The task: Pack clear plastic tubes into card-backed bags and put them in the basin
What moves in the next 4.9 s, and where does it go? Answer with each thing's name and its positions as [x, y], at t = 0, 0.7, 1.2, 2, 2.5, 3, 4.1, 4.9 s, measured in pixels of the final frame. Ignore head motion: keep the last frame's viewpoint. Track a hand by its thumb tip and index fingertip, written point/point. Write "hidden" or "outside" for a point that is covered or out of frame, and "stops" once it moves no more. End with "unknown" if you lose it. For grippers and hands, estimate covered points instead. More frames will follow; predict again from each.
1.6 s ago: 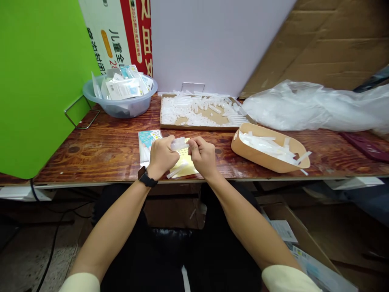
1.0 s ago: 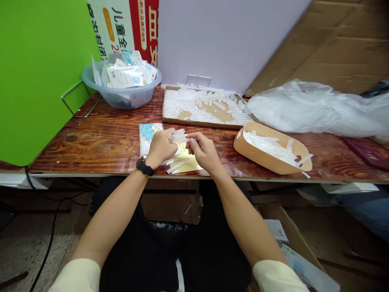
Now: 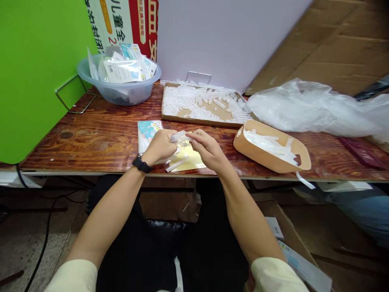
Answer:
bunch of small clear dropper tubes: [179, 137] [181, 141] [184, 144] [184, 141] [182, 140] [186, 146] [185, 145] [181, 150]
left hand: [172, 146]/[172, 146] [173, 148]/[173, 148] [176, 151]/[175, 150] [178, 155]/[177, 151] [179, 154]/[177, 151] [181, 155]/[178, 155] [176, 150]/[177, 152] [176, 152]/[177, 155]
right hand: [191, 140]/[183, 137] [192, 138]/[194, 145] [194, 140]/[198, 146] [198, 139]/[194, 142] [198, 141]/[194, 137] [196, 141]/[194, 139] [195, 142]/[192, 140] [186, 153]/[186, 153]

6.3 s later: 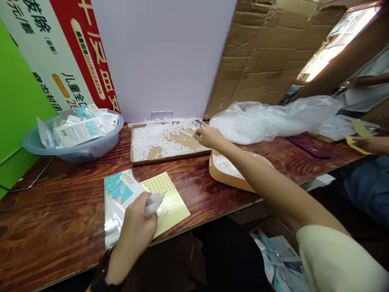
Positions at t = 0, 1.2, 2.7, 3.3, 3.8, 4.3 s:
handful of clear plastic tube caps: hidden hidden [197, 132] [208, 120] [201, 124] hidden
left hand: [149, 211]/[153, 210] [158, 200]/[155, 209] [155, 202]/[155, 210] [154, 202]/[155, 210] [153, 205]/[154, 211] [149, 204]/[148, 205]
right hand: [194, 137]/[195, 138] [199, 132]/[203, 132] [192, 133]/[195, 131] [204, 115]/[205, 115] [195, 121]/[195, 123] [192, 132]/[193, 133]

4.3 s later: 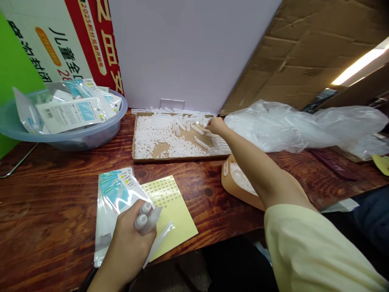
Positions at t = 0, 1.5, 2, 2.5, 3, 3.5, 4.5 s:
bunch of small clear dropper tubes: [147, 218] [129, 193] [129, 189] [127, 188] [129, 188] stops
left hand: [149, 221]/[149, 222] [127, 203]/[127, 201] [128, 198]/[128, 200] [128, 197]/[129, 197] [129, 198]/[132, 198] [128, 200]/[128, 201] [130, 199]/[130, 202]
right hand: [205, 129]/[205, 130] [144, 202]/[146, 199] [148, 197]/[143, 192] [146, 203]/[143, 192] [144, 205]/[147, 195] [143, 209]/[144, 194] [144, 209]/[150, 204]

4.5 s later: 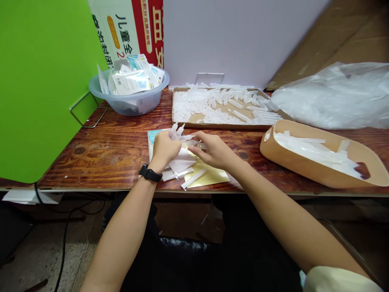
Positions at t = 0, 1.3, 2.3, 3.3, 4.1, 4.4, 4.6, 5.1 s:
bunch of small clear dropper tubes: [178, 134] [175, 132] [180, 134] [180, 134] [182, 135] [180, 134] [182, 136] [190, 144]
handful of clear plastic tube caps: [200, 146] [208, 133] [200, 141] [203, 142] [196, 144] [209, 136] [209, 129] [202, 141]
left hand: [175, 144]/[176, 144] [172, 141]/[171, 142] [178, 144]/[176, 144] [178, 145]/[176, 146] [179, 145]/[176, 147] [177, 144]/[176, 145] [178, 146]/[178, 147] [183, 152]/[183, 154]
right hand: [189, 147]/[192, 147] [198, 132]/[201, 131] [190, 142]/[192, 139] [191, 143]/[195, 145] [192, 146]/[193, 143] [197, 136]/[199, 136] [203, 129]/[205, 128] [193, 142]/[194, 142]

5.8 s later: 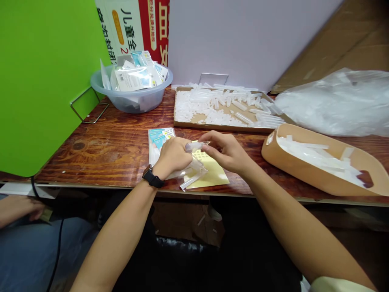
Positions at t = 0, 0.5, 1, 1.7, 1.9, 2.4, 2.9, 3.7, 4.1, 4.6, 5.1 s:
bunch of small clear dropper tubes: [193, 147] [196, 149] [197, 151] [204, 155] [205, 154] [196, 144] [195, 144] [198, 146] [199, 148] [179, 132] [181, 134]
left hand: [185, 155]/[186, 157] [188, 156]/[186, 159] [188, 154]/[189, 157] [193, 148]/[192, 153] [194, 147]/[192, 152] [181, 145]/[184, 146] [183, 144]/[185, 146] [185, 144]/[186, 147] [187, 144]/[188, 148] [174, 144]/[178, 142] [192, 143]/[187, 143]
right hand: [201, 144]/[203, 150] [203, 143]/[206, 152] [202, 146]/[201, 148] [203, 147]/[219, 159] [208, 143]/[218, 159] [214, 137]/[216, 138] [200, 150]/[204, 150] [200, 149]/[205, 163] [200, 153]/[206, 162] [207, 153]/[205, 154] [205, 161]/[202, 162]

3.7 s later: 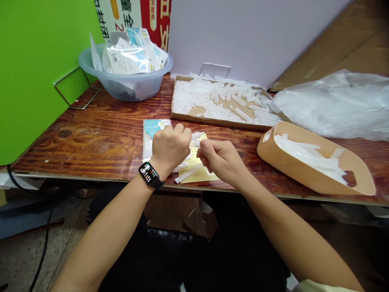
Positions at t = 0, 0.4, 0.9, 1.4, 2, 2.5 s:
bunch of small clear dropper tubes: [196, 140] [197, 142] [176, 124] [179, 125] [175, 124] [177, 127]
left hand: [182, 137]/[182, 140] [185, 137]/[184, 141] [171, 136]/[175, 135] [190, 136]/[184, 136] [190, 134]/[187, 132] [192, 135]/[186, 132]
right hand: [198, 143]/[202, 158] [198, 147]/[203, 157] [204, 148]/[201, 149] [201, 156]/[198, 157] [200, 153]/[201, 157] [197, 145]/[197, 149]

